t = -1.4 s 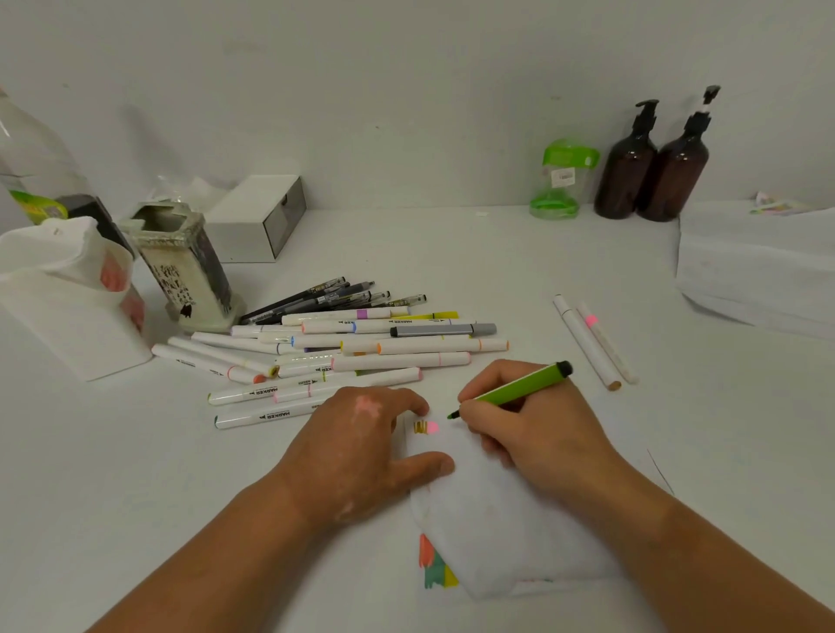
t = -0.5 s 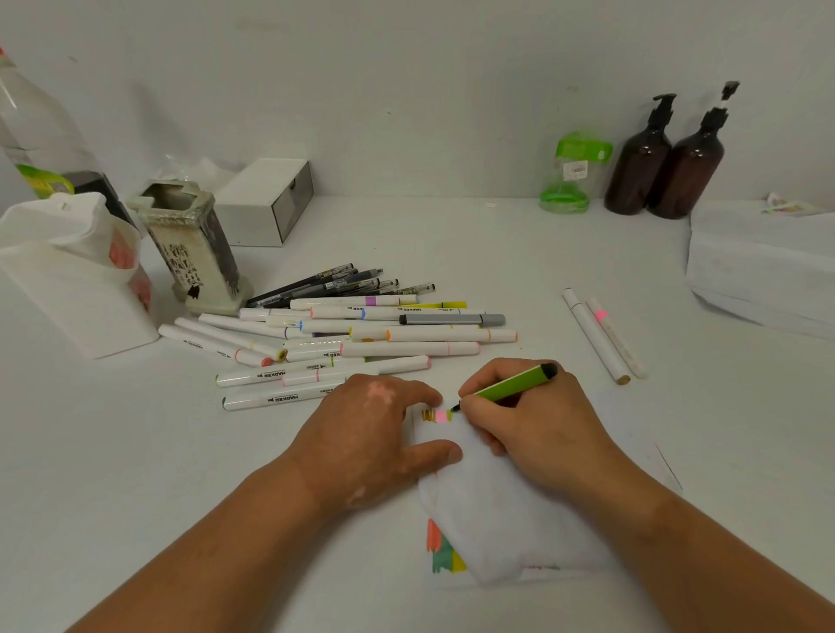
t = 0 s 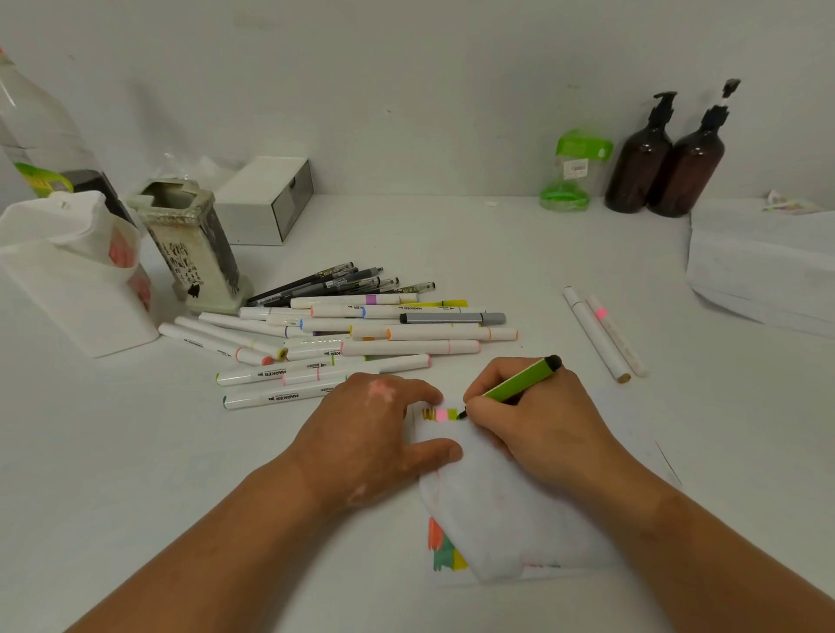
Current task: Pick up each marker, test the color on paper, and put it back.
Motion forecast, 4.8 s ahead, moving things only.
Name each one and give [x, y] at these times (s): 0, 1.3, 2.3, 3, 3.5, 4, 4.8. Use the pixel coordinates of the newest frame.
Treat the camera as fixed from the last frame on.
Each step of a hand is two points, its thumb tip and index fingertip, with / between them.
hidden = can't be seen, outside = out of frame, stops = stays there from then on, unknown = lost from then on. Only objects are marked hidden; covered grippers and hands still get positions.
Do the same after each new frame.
green marker with black end: [517, 382] [561, 356] [522, 368] [660, 316] [653, 327] [646, 339] [646, 339]
white marker with orange tip: [453, 333] [453, 333] [453, 333] [453, 333] [453, 333] [449, 332] [513, 349]
left hand: [465, 445]/[446, 388] [433, 381]/[448, 360] [434, 376]/[446, 362] [431, 382]/[440, 354] [418, 381]/[426, 376] [430, 400]/[432, 402] [429, 392]/[435, 372]
right hand: [470, 400]/[468, 402] [516, 369]/[508, 358] [505, 369]/[489, 360] [666, 331]/[669, 336] [580, 308]/[577, 310] [518, 329]/[490, 317] [465, 383]/[462, 361]

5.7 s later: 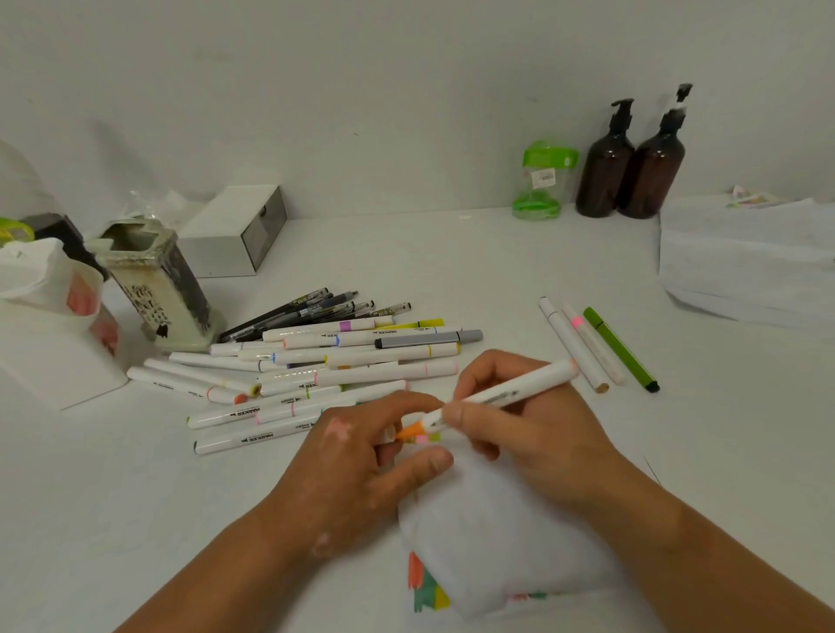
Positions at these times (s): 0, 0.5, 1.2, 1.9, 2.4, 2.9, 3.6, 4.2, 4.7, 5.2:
white marker with orange tip: [493, 397] [515, 395] [512, 398] [517, 395] [542, 374] [546, 365] [491, 389] [501, 434] [615, 323] [626, 338]
left hand: [453, 446]/[451, 407] [456, 502]/[436, 410] [452, 493]/[438, 416] [454, 492]/[438, 413] [436, 479]/[431, 410] [394, 414]/[403, 394] [418, 428]/[430, 416] [414, 426]/[434, 410] [412, 430]/[419, 416] [398, 436]/[403, 432]
right hand: [448, 408]/[464, 411] [460, 421]/[461, 420] [459, 426]/[460, 426] [463, 420]/[466, 423] [481, 397]/[478, 402] [475, 387]/[485, 386] [456, 404]/[453, 404] [550, 354]/[472, 413] [632, 340]/[628, 337] [642, 331]/[641, 346]

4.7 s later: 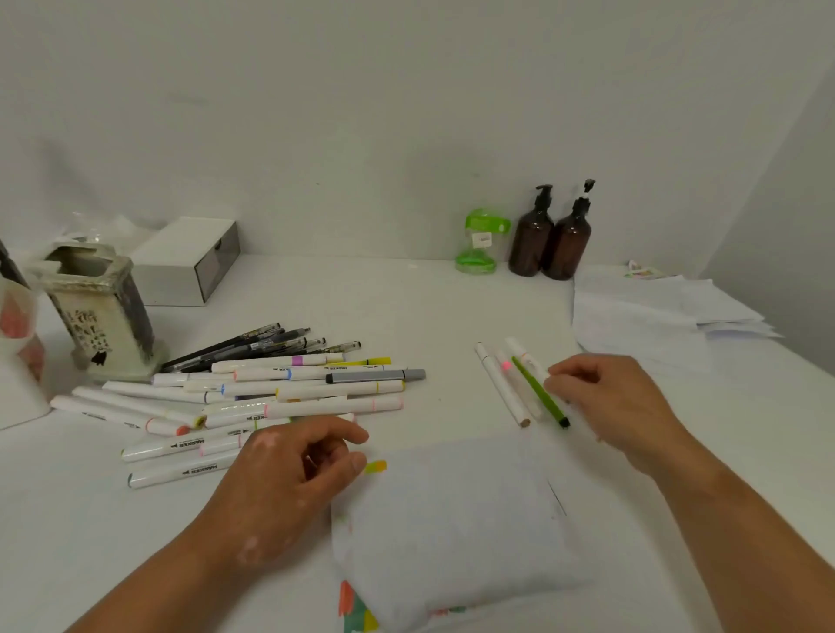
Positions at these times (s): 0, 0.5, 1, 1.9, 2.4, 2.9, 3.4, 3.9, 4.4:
white marker with orange tip: [532, 367] [544, 380] [559, 390] stops
white marker with teal tip: [185, 470] [185, 470] [237, 456] [384, 464] [413, 478] [465, 428] [444, 444] stops
left hand: [359, 459]/[366, 445] [345, 464]/[351, 459] [207, 486]/[213, 464] [328, 469]/[322, 443] [377, 508]/[367, 512] [387, 538]/[370, 455] [377, 526]/[360, 464] stops
right hand: [546, 381]/[543, 378] [556, 375]/[555, 387] [427, 502]/[435, 494] [418, 490]/[428, 471] [398, 507]/[399, 485] [425, 438]/[434, 446] [392, 460]/[389, 458] [395, 461]/[394, 464] [396, 457]/[397, 464]

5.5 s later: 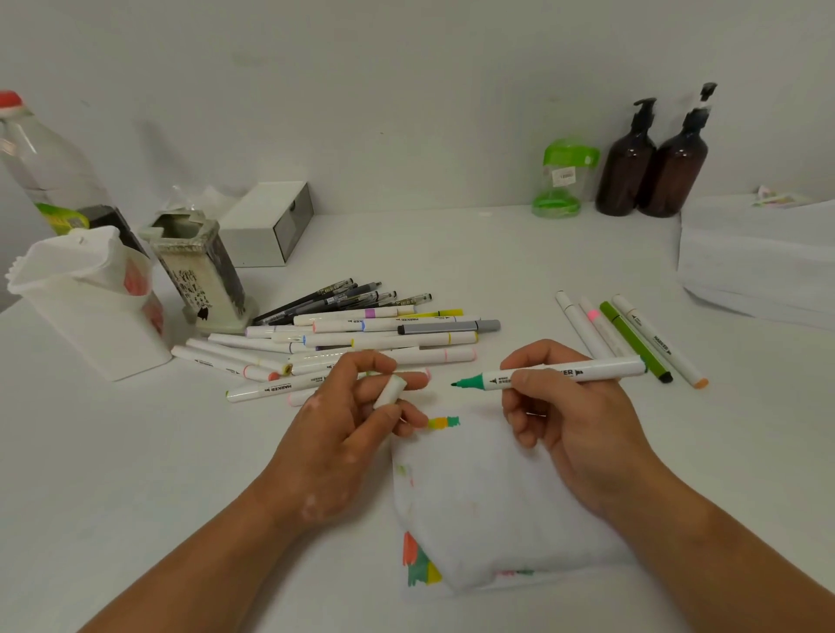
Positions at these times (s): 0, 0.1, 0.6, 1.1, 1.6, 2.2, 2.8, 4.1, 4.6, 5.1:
white marker with teal tip: [553, 373] [555, 374] [504, 395] [475, 393] [608, 313] [647, 331] [623, 332] [627, 339] stops
white marker with pale pink tip: [303, 397] [303, 397] [303, 397] [303, 397] [303, 397] [303, 397] [367, 386] [432, 380] [463, 392] [538, 376]
left hand: [390, 407]/[400, 377] [398, 409]/[408, 391] [417, 412]/[434, 401] [404, 394]/[423, 382] [399, 410]/[401, 404] [397, 420]/[405, 409] [348, 408]/[355, 390] [391, 398]/[378, 369] [428, 408]/[433, 402] [457, 466]/[439, 405]
right hand: [510, 380]/[505, 378] [516, 383]/[511, 378] [482, 406]/[475, 393] [535, 372]/[475, 376] [622, 333]/[626, 336] [664, 333]/[651, 347] [634, 325]/[638, 331] [477, 385]/[488, 369] [466, 404]/[463, 388] [494, 389]/[485, 391]

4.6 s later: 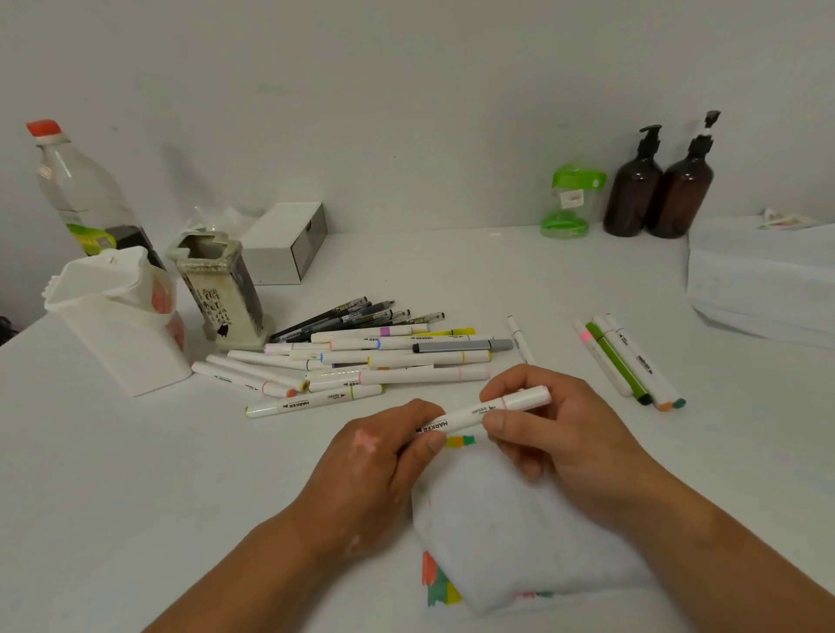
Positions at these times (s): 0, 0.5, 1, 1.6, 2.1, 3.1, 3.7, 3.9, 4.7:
white marker with pale pink tip: [483, 411] [556, 397] [536, 412] [540, 414] [537, 418] [557, 381] [506, 405] [502, 409] outside
left hand: [446, 426]/[450, 421] [475, 485]/[455, 424] [464, 485]/[446, 425] [464, 485]/[445, 426] [465, 482]/[444, 423] [402, 408]/[407, 388] [433, 432]/[446, 418] [429, 426]/[445, 426] outside
right hand: [485, 423]/[481, 407] [511, 408]/[501, 411] [486, 430]/[485, 425] [490, 436]/[491, 437] [491, 437]/[492, 438] [521, 387]/[511, 385] [490, 416]/[482, 403] [480, 419]/[479, 406] outside

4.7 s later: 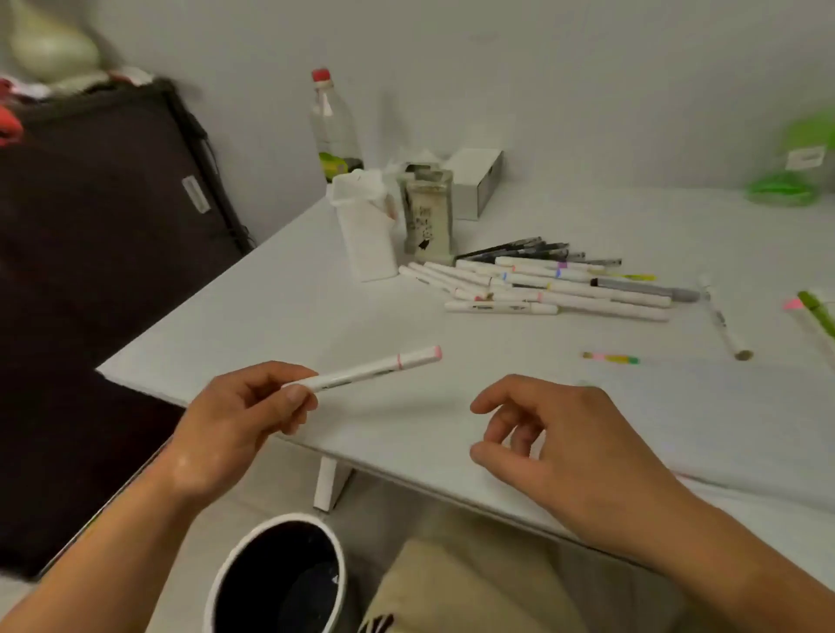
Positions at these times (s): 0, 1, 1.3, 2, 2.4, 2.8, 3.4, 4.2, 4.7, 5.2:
white marker with pale pink tip: [365, 372] outside hidden hidden hidden hidden hidden hidden hidden hidden
white marker with lime green tip: [501, 307] [501, 307] [501, 307] [501, 307] [515, 308] [557, 312] [677, 314] [786, 324] [743, 345] [737, 348]
left hand: [302, 392]/[315, 384] outside [242, 589]/[248, 577] [483, 339]/[487, 328] [493, 307]/[501, 300] [540, 329]/[543, 322] [662, 309]/[651, 284] [687, 369]/[665, 335] [675, 385]/[656, 346] [671, 386]/[653, 347]
right hand: [472, 451]/[472, 421] [336, 590]/[336, 576] [314, 593]/[310, 584] [680, 426]/[675, 401] [790, 427]/[790, 400] [754, 398]/[750, 371] [723, 323]/[731, 311] [738, 314]/[748, 320] [681, 342]/[687, 340] [674, 345]/[680, 344]

